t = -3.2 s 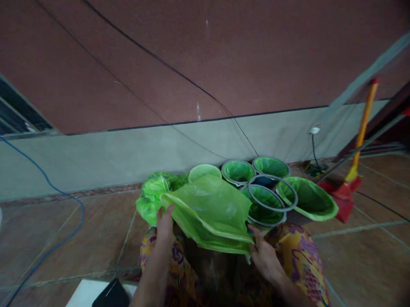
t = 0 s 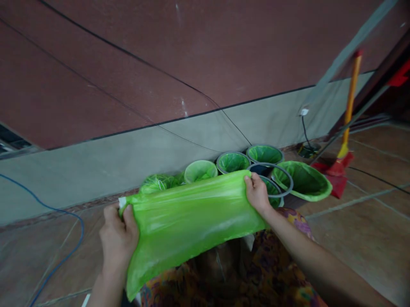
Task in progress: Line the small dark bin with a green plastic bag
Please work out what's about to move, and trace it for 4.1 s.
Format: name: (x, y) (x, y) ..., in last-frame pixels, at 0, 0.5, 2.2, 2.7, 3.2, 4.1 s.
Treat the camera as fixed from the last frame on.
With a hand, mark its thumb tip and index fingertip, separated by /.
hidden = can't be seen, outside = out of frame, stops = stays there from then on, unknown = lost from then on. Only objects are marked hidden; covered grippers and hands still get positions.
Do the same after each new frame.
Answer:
green plastic bag: (192, 223) (184, 215) (216, 216) (215, 212) (210, 208) (209, 209)
left hand: (130, 209)/(126, 207) (148, 199)/(143, 197) unknown
right hand: (244, 177)/(245, 182) (223, 194)/(222, 190) (231, 232)/(229, 231) (224, 205)/(224, 199) (234, 207)/(239, 198) (223, 192)/(221, 184)

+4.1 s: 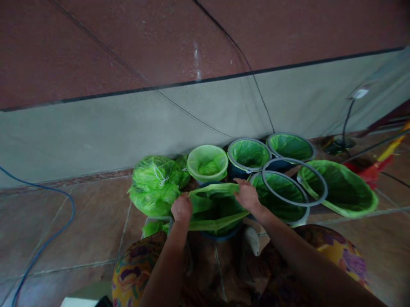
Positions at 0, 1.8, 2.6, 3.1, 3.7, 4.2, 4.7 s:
green plastic bag: (215, 209) (222, 215) (223, 217) (221, 223) (216, 218) (222, 212) (223, 219)
right hand: (235, 191)/(233, 180) (240, 189)/(239, 182) (232, 184)/(232, 188) (221, 186)/(219, 186) (229, 196)/(223, 179) (236, 187)/(235, 190) (221, 201)/(216, 181)

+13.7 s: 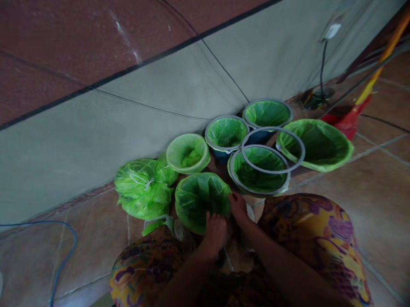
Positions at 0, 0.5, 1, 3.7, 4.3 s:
left hand: (223, 224)/(224, 224) (207, 208)/(197, 197) (210, 198)/(212, 200) unknown
right hand: (229, 196)/(228, 195) (228, 192)/(224, 198) (224, 193)/(219, 195) (213, 184)/(213, 181) (204, 178)/(201, 178)

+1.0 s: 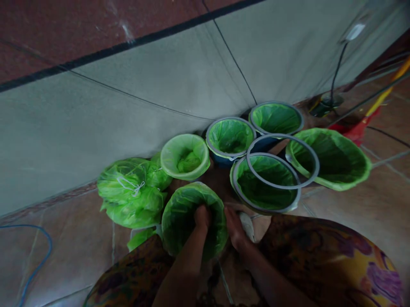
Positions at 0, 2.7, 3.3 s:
right hand: (225, 207)/(218, 208) (212, 194)/(211, 190) (203, 187)/(199, 186)

